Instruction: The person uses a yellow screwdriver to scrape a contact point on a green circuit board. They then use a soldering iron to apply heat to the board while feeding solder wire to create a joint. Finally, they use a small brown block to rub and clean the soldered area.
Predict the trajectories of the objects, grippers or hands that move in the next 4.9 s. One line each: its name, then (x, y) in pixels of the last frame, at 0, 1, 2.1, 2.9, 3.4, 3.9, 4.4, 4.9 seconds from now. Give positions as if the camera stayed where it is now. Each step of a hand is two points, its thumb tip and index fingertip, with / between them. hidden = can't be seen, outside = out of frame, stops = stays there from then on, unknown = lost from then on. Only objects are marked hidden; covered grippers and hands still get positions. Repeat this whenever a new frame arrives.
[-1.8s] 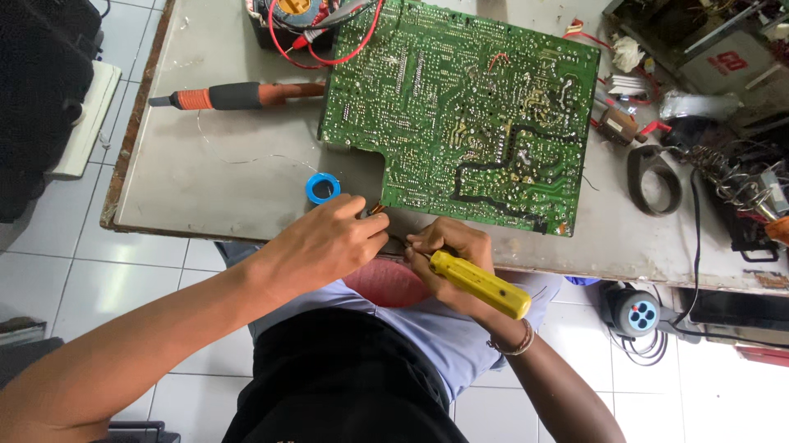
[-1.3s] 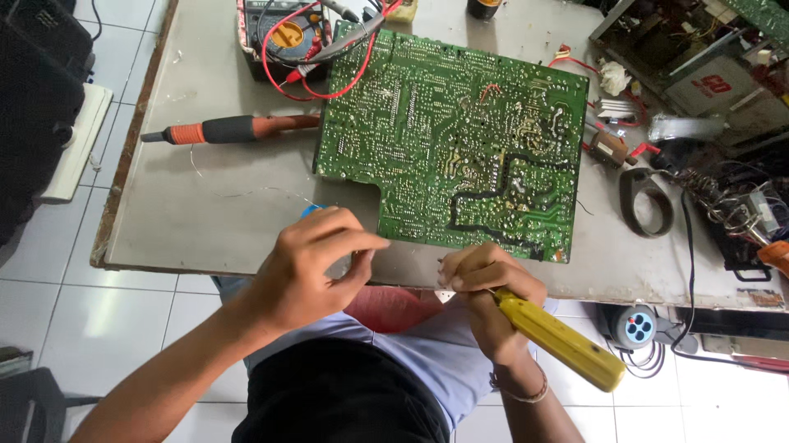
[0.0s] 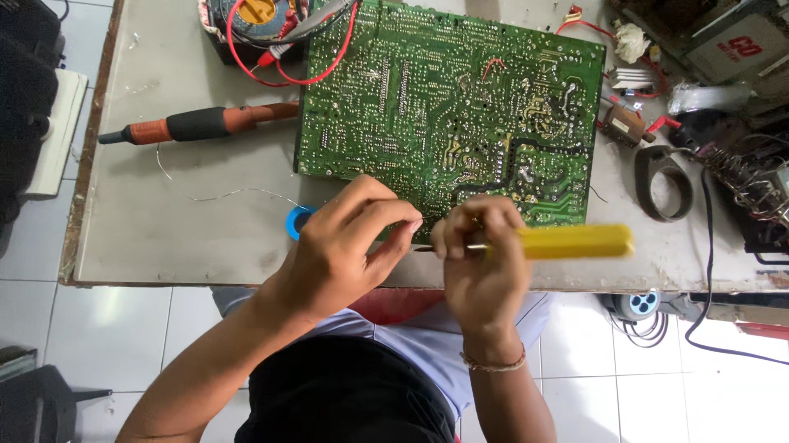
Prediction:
yellow screwdriver: (555, 242) (536, 319) (576, 319) (517, 309) (509, 311) (517, 300) (509, 299) (517, 298)
left hand: (413, 213)/(422, 218) (416, 231)/(411, 238) (405, 258)/(398, 267) (411, 257)/(392, 267) (409, 260)/(395, 266) (413, 255)/(392, 266) stops
right hand: (491, 210)/(471, 214) (460, 261)/(473, 263) (519, 277)/(474, 273) (437, 278)/(451, 278) (432, 279)/(443, 281) (439, 269)/(463, 283) (434, 274)/(455, 284) (441, 275)/(461, 282)

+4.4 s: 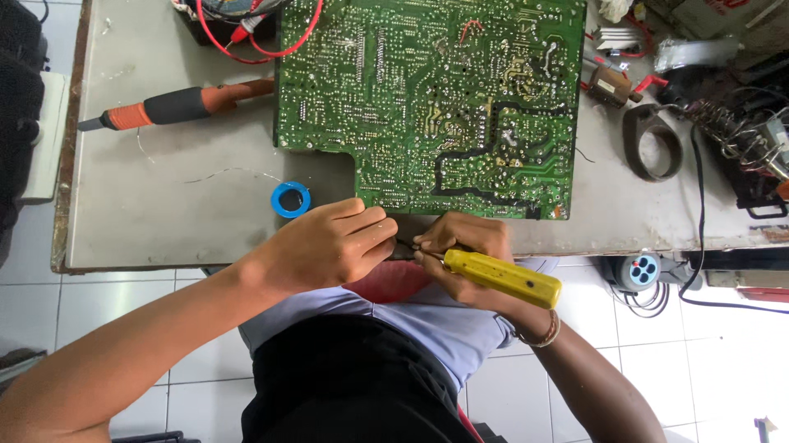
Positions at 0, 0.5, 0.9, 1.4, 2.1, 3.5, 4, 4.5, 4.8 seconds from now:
yellow screwdriver: (492, 273) (500, 272) (496, 273) (493, 271) (500, 269) (342, 99) (105, 61) (165, 72) (165, 72)
left hand: (392, 235)/(374, 246) (391, 234)/(377, 245) (393, 235)/(377, 246) (393, 234)/(379, 244) (388, 233)/(379, 242) (311, 166)/(314, 168) (314, 178)/(316, 178) (315, 177)/(318, 182) (393, 173)/(385, 188)
right hand: (416, 253)/(438, 261) (423, 253)/(444, 259) (422, 253)/(448, 260) (421, 253)/(445, 260) (425, 252)/(447, 259) (340, 141)/(341, 104) (148, 96)/(122, 56) (189, 121)/(195, 115) (397, 168)/(393, 167)

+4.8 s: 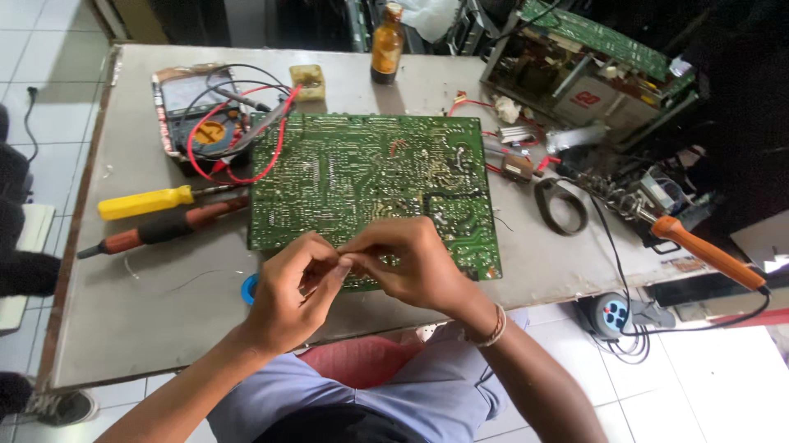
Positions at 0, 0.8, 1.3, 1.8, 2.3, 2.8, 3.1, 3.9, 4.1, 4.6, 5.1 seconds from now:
small copper-coloured wire piece: hidden hidden hidden hidden (327, 110) (279, 58) (300, 50) hidden hidden hidden hidden
left hand: (344, 259)/(340, 271) (348, 239)/(346, 247) (279, 277)/(286, 278) (281, 210)/(283, 216) (312, 99)/(311, 98) (259, 46)/(262, 39) (253, 44)/(266, 33) (264, 63)/(265, 63) (266, 64)/(266, 65) stops
right hand: (344, 254)/(341, 254) (396, 290)/(400, 283) (303, 292)/(292, 280) (299, 292)/(286, 283) (320, 97)/(320, 111) (289, 47)/(287, 56) (284, 24)/(282, 31) (321, 72)/(323, 81) (313, 72)/(315, 84) (307, 77)/(310, 81) (307, 82)/(308, 84)

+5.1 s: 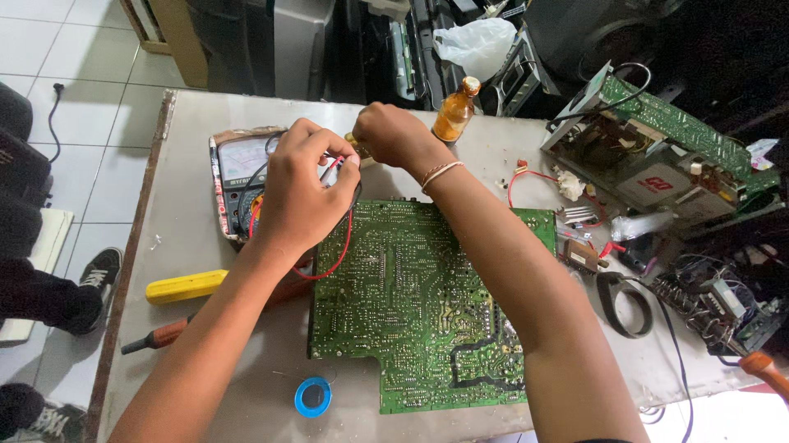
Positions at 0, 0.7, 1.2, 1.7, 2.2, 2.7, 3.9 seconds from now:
small copper-coloured wire piece: hidden (451, 197) (480, 246) (492, 258) (516, 259) (487, 262) hidden
left hand: (350, 160)/(350, 160) (433, 235)/(425, 224) (499, 285)/(475, 275) (478, 280)/(473, 269) (428, 251)/(433, 249) (475, 282)/(482, 258) (473, 262)/(480, 262)
right hand: (367, 140)/(368, 143) (459, 198)/(449, 198) (500, 239)/(490, 239) (525, 257)/(513, 255) (528, 260)/(515, 268) (498, 260)/(486, 268) outside

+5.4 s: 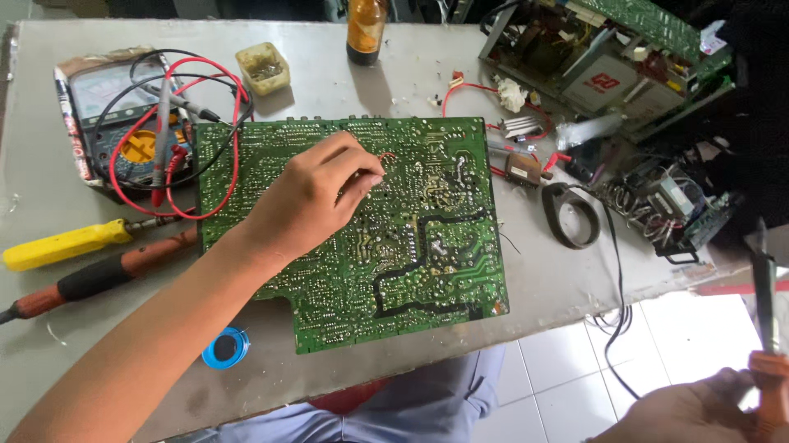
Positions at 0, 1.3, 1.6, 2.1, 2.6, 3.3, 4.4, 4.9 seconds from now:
orange-handled soldering iron: (771, 372) (486, 264) (473, 261) (486, 266) (484, 266) (479, 268) (444, 251) (445, 245)
left hand: (379, 180)/(377, 174) (348, 174)/(350, 178) (349, 176)/(349, 183) (364, 180)/(362, 185) (378, 175)/(376, 180) (362, 172)/(364, 177) (338, 166)/(340, 171) (335, 167)/(337, 171)
right hand: outside (504, 283)/(530, 289) (492, 281)/(512, 289) (508, 290)/(526, 299) (502, 289)/(519, 298) (497, 293)/(514, 301) (472, 266)/(486, 278) (475, 261)/(492, 272)

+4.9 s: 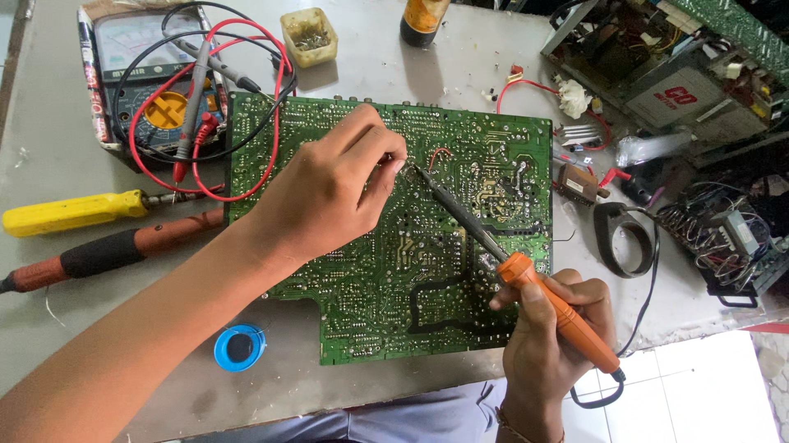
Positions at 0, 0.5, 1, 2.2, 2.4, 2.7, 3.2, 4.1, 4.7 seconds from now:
right hand: (533, 285)/(551, 300) (537, 282)/(562, 296) (535, 283)/(561, 294) (529, 283)/(550, 297) (534, 279)/(550, 287) (545, 270)/(551, 273) (550, 281)/(564, 290) (544, 286)/(560, 295) (548, 288)/(559, 297)

